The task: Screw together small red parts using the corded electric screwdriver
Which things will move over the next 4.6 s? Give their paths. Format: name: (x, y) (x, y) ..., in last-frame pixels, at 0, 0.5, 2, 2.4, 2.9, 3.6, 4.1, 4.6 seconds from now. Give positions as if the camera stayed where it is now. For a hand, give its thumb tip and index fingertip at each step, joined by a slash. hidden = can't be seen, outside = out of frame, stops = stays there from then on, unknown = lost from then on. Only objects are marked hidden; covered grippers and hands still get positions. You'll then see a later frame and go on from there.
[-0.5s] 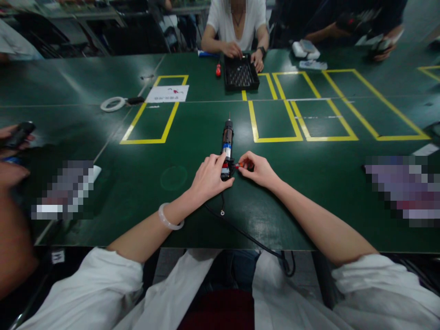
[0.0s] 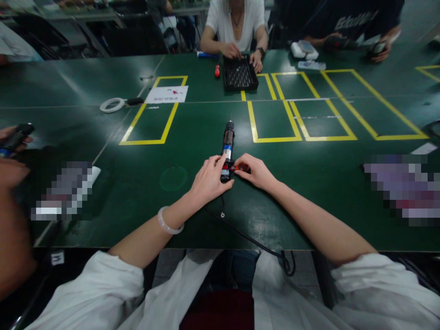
black corded electric screwdriver: (228, 150) (229, 149) (142, 123) (137, 122) stops
small red part: (233, 169) (230, 170) (140, 140) (137, 137) (173, 130) (232, 166) stops
left hand: (231, 181)/(228, 155) (232, 178)/(227, 152) (152, 137)/(138, 130) (145, 138)/(130, 130) (173, 129)/(171, 130) (234, 160)/(236, 153) (236, 167)/(233, 163) (235, 169)/(233, 164)

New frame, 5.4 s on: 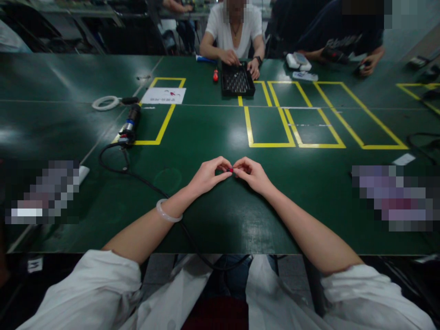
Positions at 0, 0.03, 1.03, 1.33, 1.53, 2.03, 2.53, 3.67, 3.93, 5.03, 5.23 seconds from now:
black corded electric screwdriver: (131, 125) (131, 125) (131, 125) (131, 125) (131, 125) (131, 124) (159, 129) (230, 157) (231, 157) (199, 144) (173, 137)
small red part: (232, 170) (232, 170) (232, 169) (233, 167) (232, 169) (232, 169) (230, 170) (232, 173) (232, 174) (197, 159) (170, 152)
left hand: (233, 174)/(232, 169) (233, 173)/(231, 169) (232, 172)/(231, 169) (218, 161)/(216, 146) (181, 144)/(174, 127) (131, 147)/(124, 141) (169, 151)/(158, 143) (229, 184)/(227, 161) (229, 184)/(229, 160) (201, 161)/(192, 144) (177, 151)/(166, 139)

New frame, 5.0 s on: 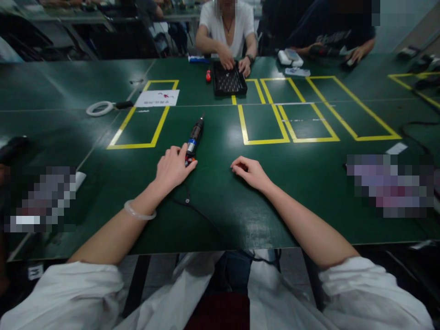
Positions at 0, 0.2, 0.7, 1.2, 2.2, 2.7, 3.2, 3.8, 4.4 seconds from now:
black corded electric screwdriver: (192, 144) (167, 139) (125, 130) stops
small red part: (192, 159) (165, 153) (124, 143) (153, 151) (227, 172) (230, 170) stops
left hand: (196, 161)/(187, 145) (172, 153)/(161, 141) (134, 145)/(120, 136) (127, 141)/(117, 140) (229, 164)/(232, 166) (230, 168)/(229, 171) (230, 168)/(229, 171) (231, 170)/(229, 172) (230, 173)/(228, 166)
right hand: (234, 168)/(233, 169) (234, 168)/(232, 170) (233, 169)/(232, 171) (232, 170)/(231, 172) (227, 176)/(229, 172) (228, 173)/(231, 170) stops

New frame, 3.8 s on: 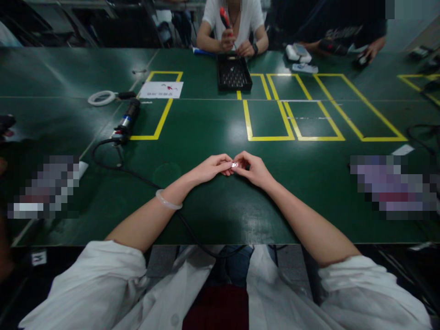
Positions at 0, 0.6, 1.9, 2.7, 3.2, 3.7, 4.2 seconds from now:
black corded electric screwdriver: (126, 121) (126, 121) (126, 121) (133, 119) (202, 134) (230, 145) (230, 147)
left hand: (236, 165)/(233, 167) (234, 168)/(232, 161) (221, 156)/(222, 152) (140, 141)/(128, 133) (204, 159)/(198, 143) (228, 174)/(226, 153) (228, 174)/(226, 153)

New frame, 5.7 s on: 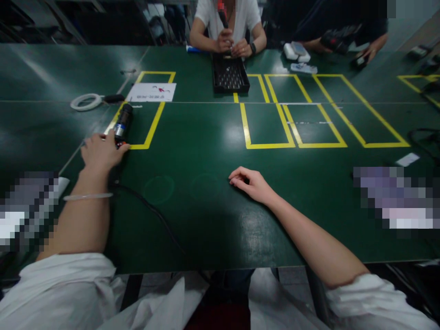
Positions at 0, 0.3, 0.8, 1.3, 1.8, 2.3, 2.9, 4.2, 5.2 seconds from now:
black corded electric screwdriver: (121, 127) (115, 128) (113, 128) stops
small red part: (119, 147) (115, 144) (114, 144) (115, 145) (113, 145) (111, 140) (157, 131) (229, 177) (228, 179)
left hand: (131, 145)/(114, 135) (122, 144)/(105, 138) (123, 145)/(105, 136) (123, 145)/(105, 135) (122, 146)/(104, 136) (118, 143)/(109, 140) (159, 137)/(158, 130) (229, 180)/(228, 175) (229, 181)/(229, 179)

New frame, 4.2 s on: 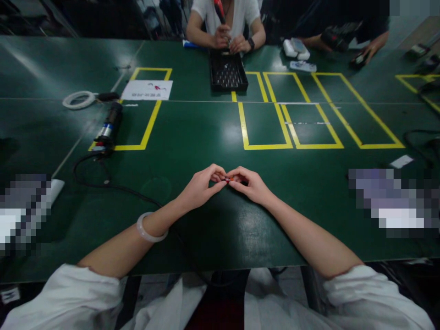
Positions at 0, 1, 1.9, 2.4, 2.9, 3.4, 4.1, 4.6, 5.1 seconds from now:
black corded electric screwdriver: (108, 128) (108, 128) (109, 129) (173, 141) (227, 158) (227, 158) (226, 160) (183, 142) (114, 127)
small red part: (227, 180) (226, 181) (224, 183) (226, 179) (230, 175) (228, 176) (227, 179) (182, 158) (113, 144)
left hand: (227, 183)/(226, 178) (227, 183)/(227, 181) (117, 154)/(108, 142) (181, 165)/(173, 147) (226, 183)/(225, 159) (227, 183)/(225, 160) (228, 181)/(224, 159) (186, 160)/(178, 142) (125, 142)/(107, 136)
right hand: (229, 184)/(227, 179) (229, 185)/(228, 181) (227, 186)/(226, 181) (228, 182)/(228, 176) (234, 178)/(234, 174) (232, 180)/(231, 179) (232, 180)/(229, 179) (232, 181)/(229, 183) (231, 181)/(229, 184)

